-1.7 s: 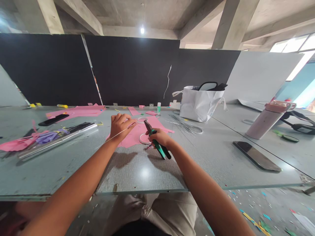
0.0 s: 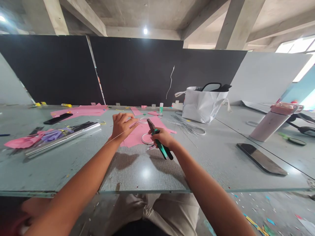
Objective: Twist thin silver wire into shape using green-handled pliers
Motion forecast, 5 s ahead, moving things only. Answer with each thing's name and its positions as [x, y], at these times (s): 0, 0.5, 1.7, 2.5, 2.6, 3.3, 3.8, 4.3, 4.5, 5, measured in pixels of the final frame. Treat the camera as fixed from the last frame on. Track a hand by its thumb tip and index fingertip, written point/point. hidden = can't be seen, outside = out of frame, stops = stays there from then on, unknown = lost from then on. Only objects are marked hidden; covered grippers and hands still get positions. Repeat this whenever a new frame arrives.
green-handled pliers: [157, 136] [156, 136] [165, 129] [157, 135] [157, 135] [156, 133] [156, 125] [156, 127] [160, 129] [154, 132]
thin silver wire: [123, 133] [116, 139] [129, 104] [123, 131] [122, 130] [120, 129] [132, 116] [130, 116] [130, 119] [128, 126]
left hand: [139, 123]/[138, 121] [137, 122]/[136, 123] [154, 136]/[152, 140] [138, 120]/[138, 120] [137, 119]/[137, 120] [136, 117]/[134, 117] [139, 116]/[137, 119] [137, 116]/[131, 125] [154, 128]/[150, 134] [142, 117]/[140, 118]
right hand: [152, 139]/[149, 133] [151, 139]/[149, 134] [160, 132]/[158, 127] [152, 138]/[150, 133] [152, 138]/[150, 133] [150, 137]/[149, 131] [155, 132]/[152, 124] [157, 133]/[154, 127] [157, 132]/[155, 126] [149, 135]/[147, 129]

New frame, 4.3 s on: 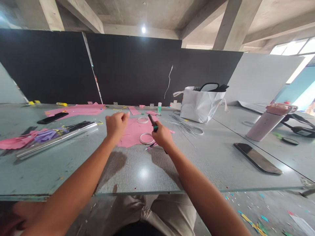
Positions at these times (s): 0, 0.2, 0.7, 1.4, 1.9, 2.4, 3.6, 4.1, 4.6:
green-handled pliers: [155, 127] [158, 129] [152, 132] [152, 133] [157, 130] [155, 132] [157, 127] [163, 130] [156, 135]
thin silver wire: [128, 116] [127, 119] [126, 126] [120, 136] [115, 128] [116, 139] [122, 134] [129, 105] [119, 136]
left hand: [134, 116]/[129, 125] [152, 128]/[148, 135] [140, 117]/[138, 118] [140, 118]/[137, 119] [137, 122]/[135, 123] [136, 119]/[136, 119] [132, 116]/[129, 123] [148, 133]/[147, 130] [136, 121]/[136, 121]
right hand: [155, 133]/[152, 126] [155, 132]/[153, 126] [147, 135]/[145, 129] [146, 135]/[145, 128] [151, 131]/[151, 125] [149, 134]/[148, 128] [157, 132]/[154, 126] [158, 131]/[157, 126] [150, 137]/[149, 131]

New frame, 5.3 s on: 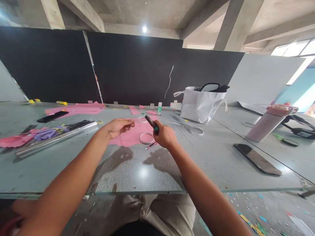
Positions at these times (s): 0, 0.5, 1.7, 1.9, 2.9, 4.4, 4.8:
green-handled pliers: [154, 127] [166, 131] [153, 127] [153, 127] [157, 134] stops
thin silver wire: [136, 120] [137, 97] [137, 121] [136, 121] [113, 128] [116, 104] [112, 102]
left hand: [137, 120]/[135, 125] [121, 113]/[121, 109] [138, 120]/[135, 124] [136, 120]/[132, 125] [134, 118]/[134, 119] stops
right hand: [155, 134]/[151, 126] [160, 129]/[159, 124] [155, 134]/[151, 126] [154, 134]/[151, 127] [152, 137]/[150, 131] [154, 133]/[152, 128] [153, 134]/[151, 129]

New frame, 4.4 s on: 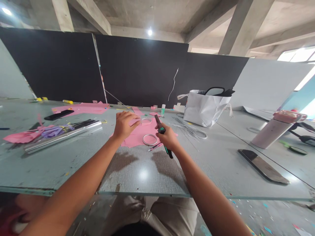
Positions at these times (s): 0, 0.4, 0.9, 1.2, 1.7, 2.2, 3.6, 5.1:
green-handled pliers: [162, 132] [161, 133] [159, 133] [159, 132] [158, 126] [167, 131] [158, 132] [160, 130]
thin silver wire: [122, 104] [118, 102] [120, 116] [114, 108] [140, 121] [146, 116] [118, 138] [117, 140]
left hand: [140, 120]/[138, 119] [140, 119]/[138, 120] [138, 117]/[138, 119] [137, 115]/[137, 118] [139, 119]/[134, 127] [153, 131]/[149, 130] [139, 117]/[138, 119] [139, 117]/[138, 120]
right hand: [157, 134]/[156, 129] [156, 135]/[154, 130] [156, 136]/[153, 131] [156, 134]/[153, 129] [160, 133]/[157, 125] [162, 132]/[160, 127] [154, 136]/[151, 128] [154, 128]/[154, 128]

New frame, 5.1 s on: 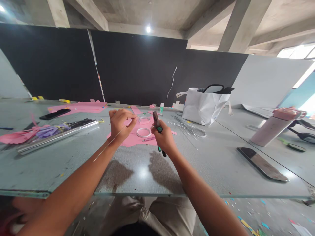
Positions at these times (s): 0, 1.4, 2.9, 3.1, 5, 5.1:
green-handled pliers: [158, 130] [157, 136] hidden [155, 135] [156, 118] [158, 116]
thin silver wire: [113, 140] [109, 142] [108, 141] [108, 141] [137, 117] [137, 118]
right hand: [152, 127]/[152, 128] [153, 146]/[149, 131] unknown

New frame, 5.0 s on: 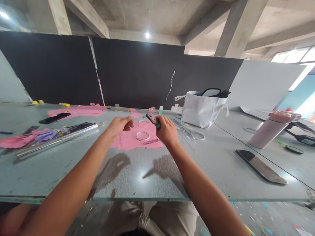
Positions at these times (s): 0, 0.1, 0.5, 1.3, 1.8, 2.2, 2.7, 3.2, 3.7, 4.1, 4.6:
green-handled pliers: [155, 122] [157, 120] [167, 128] [158, 129] [156, 124] [166, 126] [159, 132] [157, 134] [158, 132] [159, 128] [171, 128]
thin silver wire: [136, 121] [136, 121] [135, 124] [120, 120] [138, 122] [133, 111] [117, 130] [113, 135] [111, 126] [133, 123] [134, 107]
right hand: [160, 127]/[155, 120] [159, 128]/[156, 120] [161, 127]/[161, 124] [155, 132]/[153, 129] [161, 129]/[157, 123] [162, 128]/[161, 125] [153, 133]/[153, 130] [150, 137]/[150, 133] [154, 134]/[152, 131] [161, 133]/[157, 127] [166, 129]/[165, 126]

